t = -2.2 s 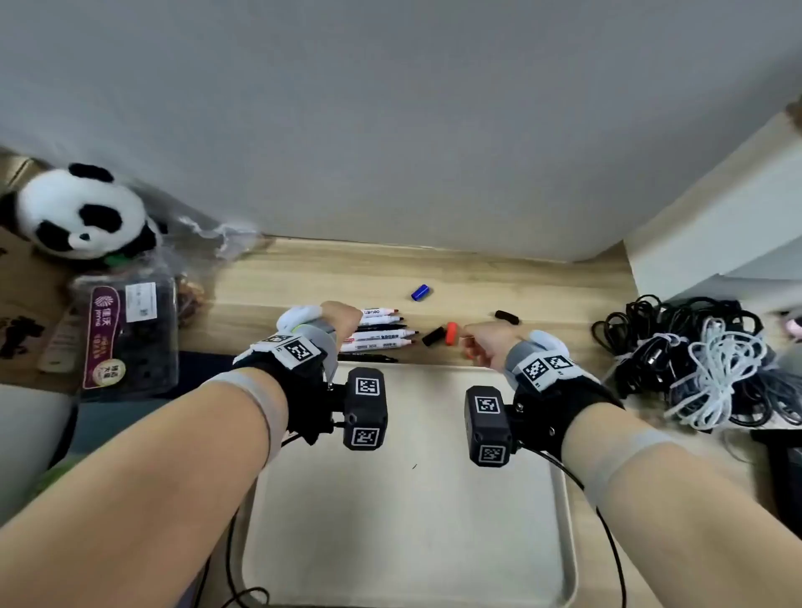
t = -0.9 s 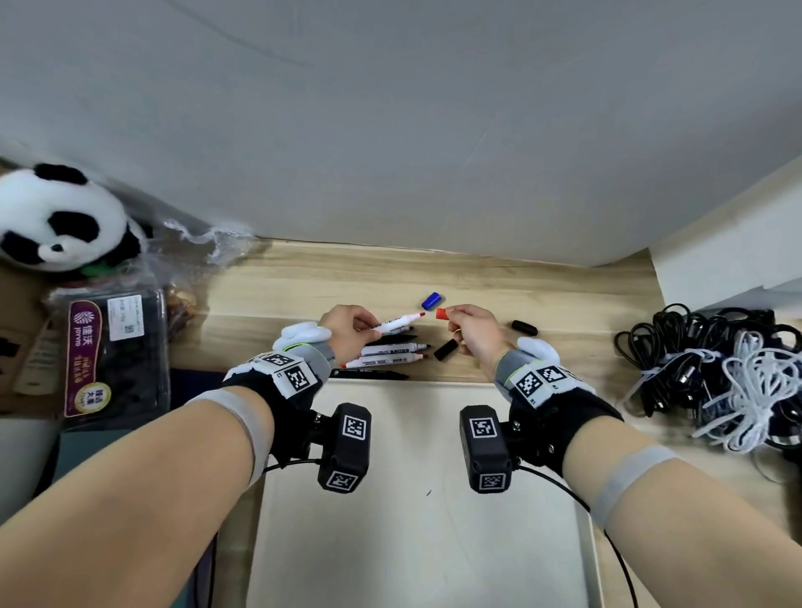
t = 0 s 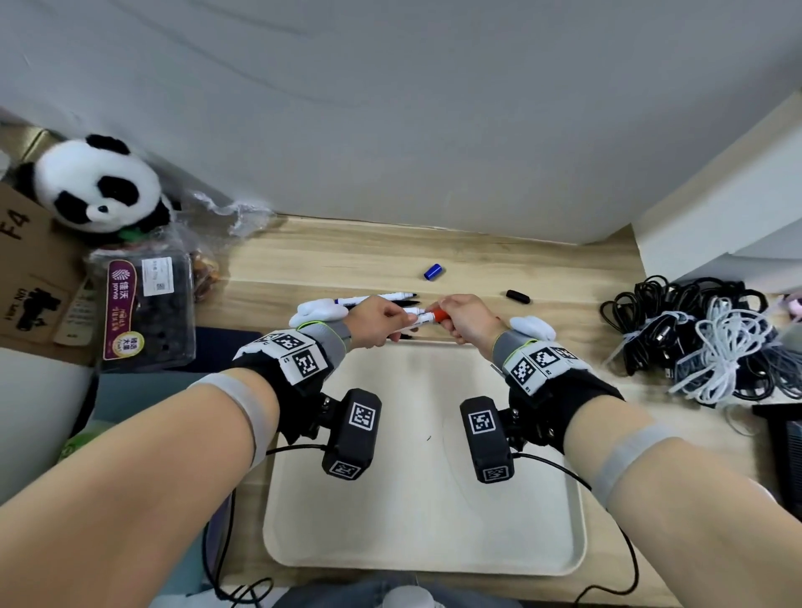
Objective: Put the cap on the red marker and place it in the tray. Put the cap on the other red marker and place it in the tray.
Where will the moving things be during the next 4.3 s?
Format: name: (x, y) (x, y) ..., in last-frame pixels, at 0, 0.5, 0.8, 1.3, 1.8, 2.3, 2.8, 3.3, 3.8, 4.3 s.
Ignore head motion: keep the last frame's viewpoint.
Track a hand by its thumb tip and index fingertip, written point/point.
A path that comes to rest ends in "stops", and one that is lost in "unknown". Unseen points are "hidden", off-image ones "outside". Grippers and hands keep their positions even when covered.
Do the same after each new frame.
white marker with red tip: (415, 321) (416, 317) (411, 328) (393, 396) (388, 392) stops
red marker cap: (439, 313) (438, 316) (437, 287) (393, 353) stops
white marker with red tip: (391, 320) (391, 320) (391, 320) (391, 320) (391, 320) (405, 320) (410, 306) (405, 309) (411, 322) (415, 320)
red marker cap: hidden hidden hidden (491, 322) (491, 322) (483, 320) (445, 296) (430, 301) (428, 315) (432, 315)
left hand: (415, 313)/(411, 330) (416, 316)/(417, 327) (420, 309)/(423, 330) (388, 363)/(399, 370) (378, 332)/(384, 338) (388, 320)/(396, 319) (400, 308)/(399, 305) (398, 317)/(400, 314) (407, 317)/(415, 338) (412, 323)/(417, 331)
right hand: (445, 300)/(425, 310) (445, 304)/(422, 309) (424, 296)/(424, 302) (399, 360)/(389, 366) (460, 325)/(450, 326) (483, 327)/(482, 325) (456, 296)/(459, 296) (442, 297)/(431, 298) (434, 305)/(424, 314) (436, 303)/(428, 316)

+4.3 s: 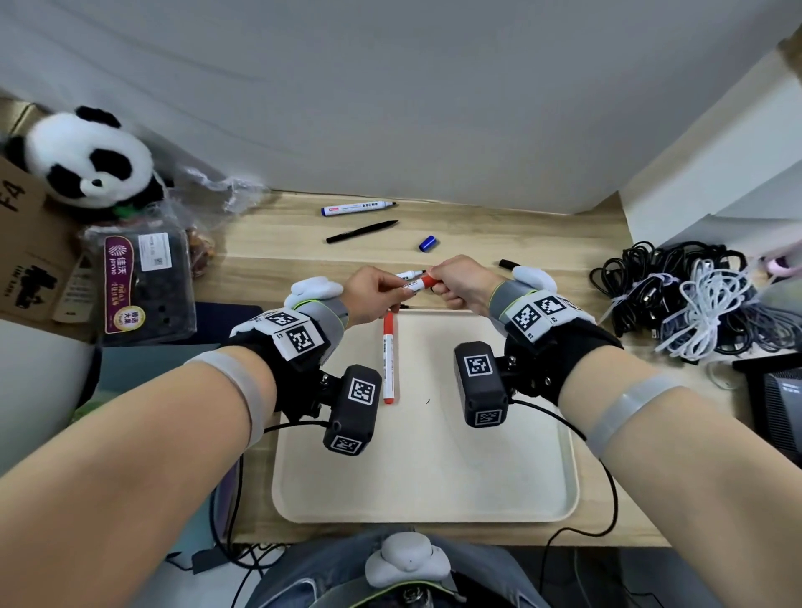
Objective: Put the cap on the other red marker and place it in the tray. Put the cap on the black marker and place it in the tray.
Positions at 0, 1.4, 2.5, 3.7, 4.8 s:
white marker with red tip: (412, 286) (396, 365) stops
red marker cap: (429, 280) (396, 322) stops
black marker: (389, 296) (389, 296) (386, 282) (405, 305) (417, 326)
black marker cap: (440, 282) (440, 282) (433, 280) (431, 299) (441, 288)
left hand: (409, 289)/(414, 296) (360, 303)/(377, 307) (372, 290)/(371, 287) (397, 309)/(395, 311) (423, 302)/(430, 325)
right hand: (432, 269)/(425, 281) (437, 293)/(438, 294) (435, 281)/(431, 271) (435, 284)/(426, 299) (424, 289)/(421, 307)

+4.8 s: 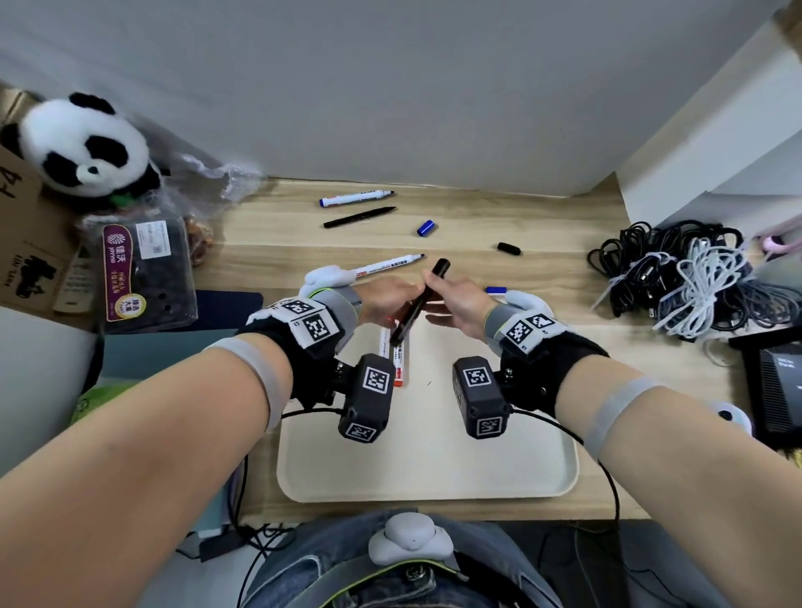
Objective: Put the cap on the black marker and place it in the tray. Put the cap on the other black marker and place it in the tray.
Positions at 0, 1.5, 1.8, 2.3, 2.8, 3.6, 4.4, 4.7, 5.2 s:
black marker: (416, 307) (408, 345) stops
black marker cap: (440, 270) (407, 307) stops
black marker: (360, 217) (360, 217) (360, 217) (382, 240) (394, 255) (391, 281) (413, 278) (421, 272) (434, 335)
black marker cap: (509, 248) (503, 246) (497, 251) (450, 236) (433, 256) (426, 280) (425, 270) (439, 250) (439, 297)
left hand: (422, 283)/(429, 307) (372, 258)/(391, 265) (371, 237)/(377, 235) (360, 244)/(368, 239) (374, 256)/(378, 254) (369, 286)/(376, 286) (408, 275)/(414, 294) (419, 264)/(423, 285) (378, 309)/(383, 313)
right hand: (422, 271)/(420, 289) (503, 261)/(508, 249) (512, 256)/(515, 252) (451, 242)/(457, 239) (444, 257)/(442, 256) (440, 281)/(435, 277) (425, 252)/(433, 266) (417, 254)/(425, 264) (422, 310)/(439, 321)

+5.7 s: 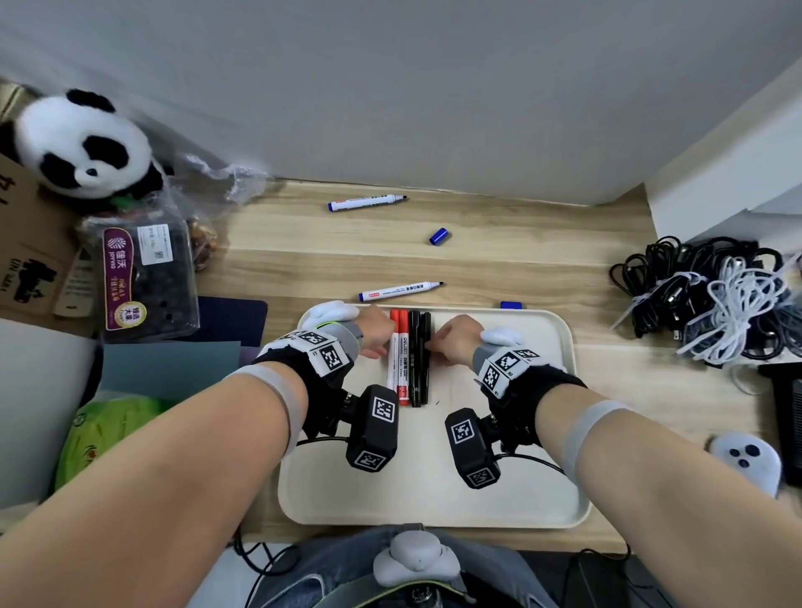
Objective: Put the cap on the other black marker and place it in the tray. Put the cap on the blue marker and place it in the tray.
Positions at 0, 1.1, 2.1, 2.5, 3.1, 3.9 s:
white marker with blue tip: (401, 290) (412, 291) (413, 276) (416, 283) (437, 304) (431, 315)
blue marker cap: (510, 305) (470, 288) (467, 262) (451, 270) (454, 302) (464, 284)
left hand: (390, 325)/(395, 329) (389, 295)/(395, 284) (384, 289)/(394, 281) (391, 299)/(400, 291) (436, 304)/(419, 330) (439, 313)/(440, 316)
right hand: (424, 344)/(435, 351) (469, 292)/(472, 288) (474, 251)/(464, 251) (460, 261)/(456, 265) (465, 294)/(446, 304) (479, 264)/(435, 288)

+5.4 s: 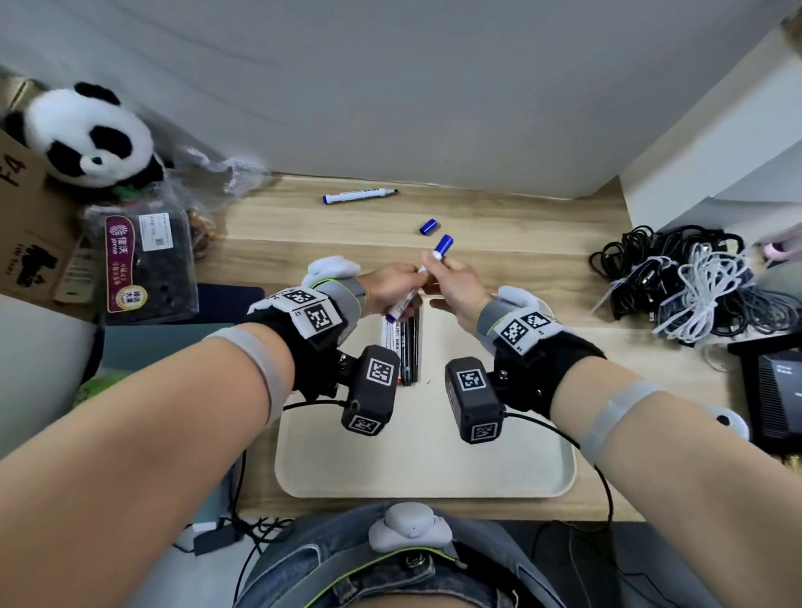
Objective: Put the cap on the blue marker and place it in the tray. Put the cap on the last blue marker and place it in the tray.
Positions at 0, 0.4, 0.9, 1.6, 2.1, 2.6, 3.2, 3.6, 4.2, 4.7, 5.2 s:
white marker with blue tip: (415, 286) (435, 347) (423, 344) stops
blue marker cap: (444, 246) (432, 306) (423, 306) stops
white marker with blue tip: (360, 196) (360, 196) (360, 196) (360, 196) (368, 198) (391, 250) (411, 279) (422, 290) (431, 265) (453, 337) (433, 342)
blue marker cap: (429, 227) (429, 227) (429, 227) (429, 227) (432, 234) (440, 258) (439, 271) (441, 286) (451, 244) (444, 300) (436, 303)
left hand: (429, 271)/(429, 290) (375, 316)/(381, 323) (373, 326)/(382, 329) (360, 220)/(361, 221) (358, 212)/(361, 194) (380, 250)/(380, 246) (407, 277)/(405, 277) (422, 285)/(414, 300) (427, 257)/(426, 281) (365, 310)/(361, 327) (379, 320)/(378, 328)
right hand: (422, 251)/(421, 267) (420, 324)/(438, 333) (419, 321)/(426, 325) (455, 239)/(436, 224) (434, 235)/(429, 229) (446, 254)/(437, 258) (446, 259)/(439, 268) (441, 266)/(437, 287) (435, 246)/(433, 252) (445, 314)/(447, 317) (429, 322)/(436, 325)

